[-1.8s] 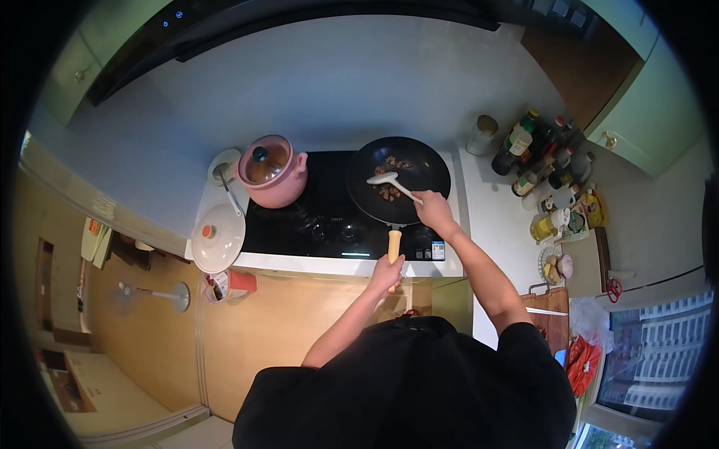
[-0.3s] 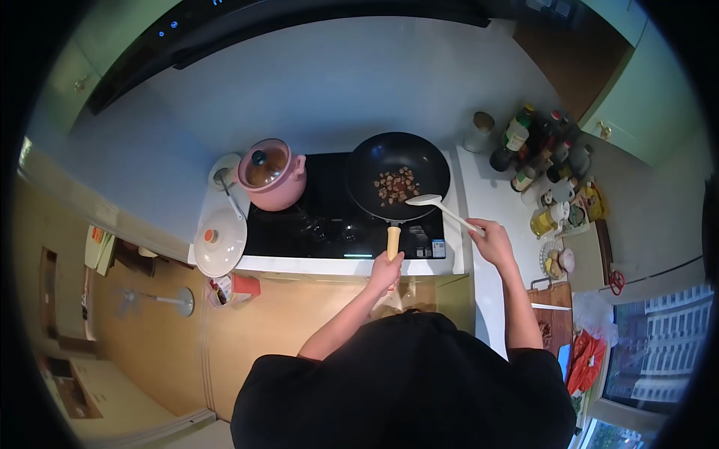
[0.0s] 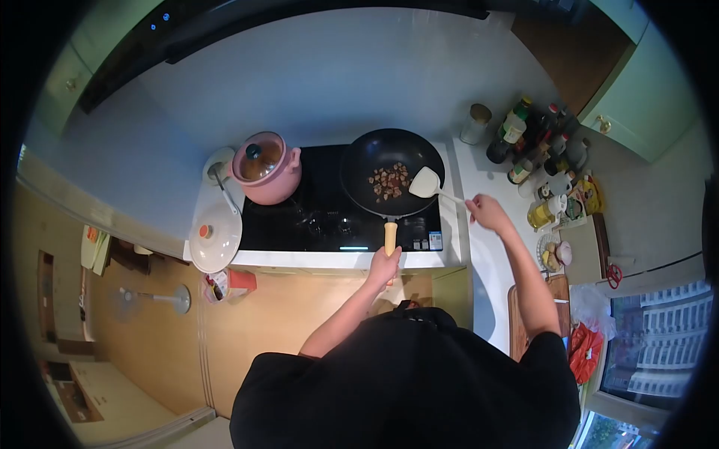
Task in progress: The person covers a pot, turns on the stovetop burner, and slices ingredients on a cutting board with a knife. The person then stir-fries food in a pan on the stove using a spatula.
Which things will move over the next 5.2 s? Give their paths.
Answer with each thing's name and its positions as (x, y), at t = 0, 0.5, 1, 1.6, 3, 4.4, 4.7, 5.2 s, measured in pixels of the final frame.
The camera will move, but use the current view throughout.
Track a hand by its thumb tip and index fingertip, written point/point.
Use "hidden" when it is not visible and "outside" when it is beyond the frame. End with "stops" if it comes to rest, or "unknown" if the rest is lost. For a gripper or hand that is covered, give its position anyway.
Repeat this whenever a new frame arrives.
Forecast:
white spatula: (438, 191) (421, 175) (432, 167) (407, 174) (390, 177) (421, 180) (389, 177) (406, 200)
black wok with wooden handle: (392, 174) (389, 174) (390, 174) (390, 173) (391, 173) (390, 175) (388, 176) (377, 184)
right hand: (465, 203)/(473, 211) (453, 174)/(458, 178) (462, 165)/(467, 165) (438, 188)/(429, 201) (414, 198)/(408, 189) (444, 200)/(441, 190) (411, 194)/(409, 184) (442, 220)/(437, 206)

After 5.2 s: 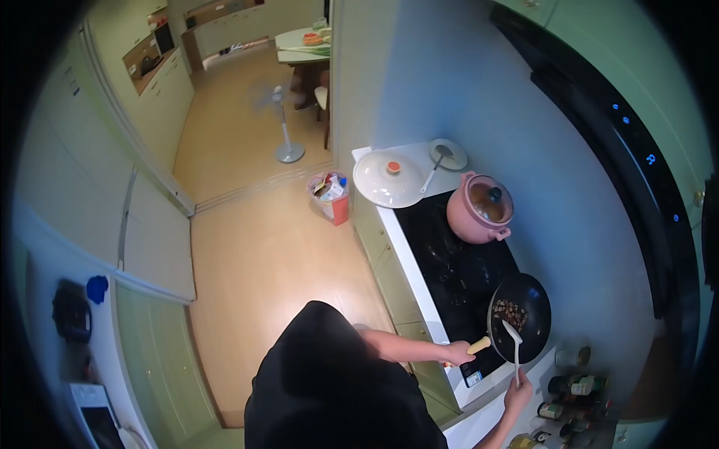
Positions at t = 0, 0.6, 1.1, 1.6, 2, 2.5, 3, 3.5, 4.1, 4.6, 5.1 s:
white spatula: (517, 346) (520, 323) (539, 358) (531, 363) (531, 326) (522, 337) (529, 325) (531, 321) (516, 334) (519, 359) (531, 368)
black wok with wooden handle: (519, 318) (523, 320) stops
right hand: (514, 380)/(521, 370) (517, 352)/(523, 346) (523, 391)/(532, 384) (519, 392)/(528, 385) (519, 352)/(526, 344) (515, 367)/(521, 357) (519, 349)/(525, 342) (520, 344)/(527, 337) (509, 363)/(515, 354) (514, 389)/(520, 381) (519, 400)/(527, 393)

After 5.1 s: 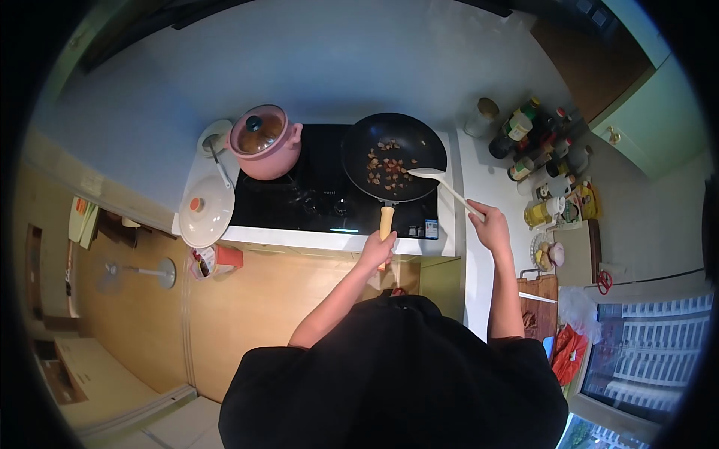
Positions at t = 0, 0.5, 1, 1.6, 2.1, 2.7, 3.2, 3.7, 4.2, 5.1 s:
white spatula: (444, 183) (440, 192) (433, 198) (431, 181) (418, 157) (401, 156) (439, 168) (447, 186) (448, 184) (436, 179)
right hand: (471, 216)/(471, 202) (471, 215)/(467, 204) (463, 217)/(459, 207) (457, 203)/(455, 192) (440, 184)/(436, 173) (426, 180)/(423, 168) (463, 203)/(462, 197) (462, 226)/(460, 220) (463, 224)/(463, 218) (466, 209)/(469, 206)

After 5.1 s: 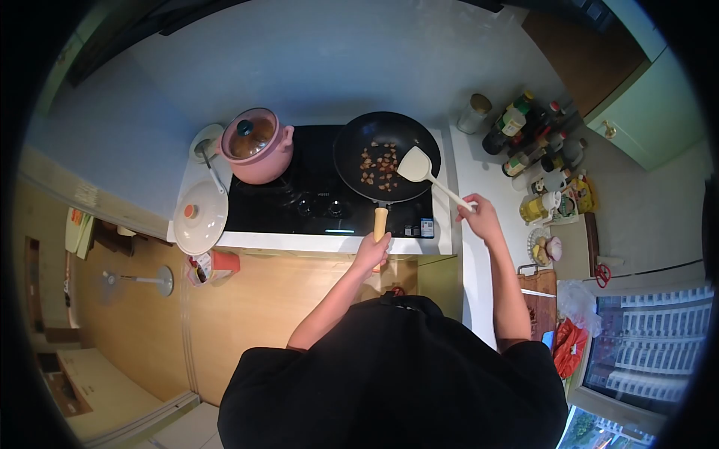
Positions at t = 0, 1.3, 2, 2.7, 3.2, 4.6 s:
white spatula: (430, 178) (430, 177) (420, 170) (425, 166) (400, 148) (393, 160)
right hand: (461, 207)/(464, 204) (462, 168)/(462, 167) (457, 190)/(446, 200) (454, 190)/(453, 179) (417, 171)/(417, 164) (413, 182)/(412, 173)

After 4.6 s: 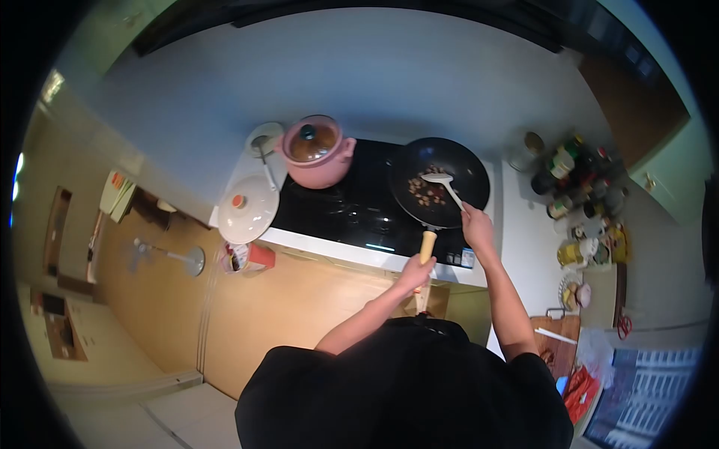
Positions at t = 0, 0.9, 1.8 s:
white spatula: (448, 187) (475, 204) (451, 206)
right hand: (464, 211)/(464, 203) (498, 246)/(500, 233) (469, 238)/(469, 227)

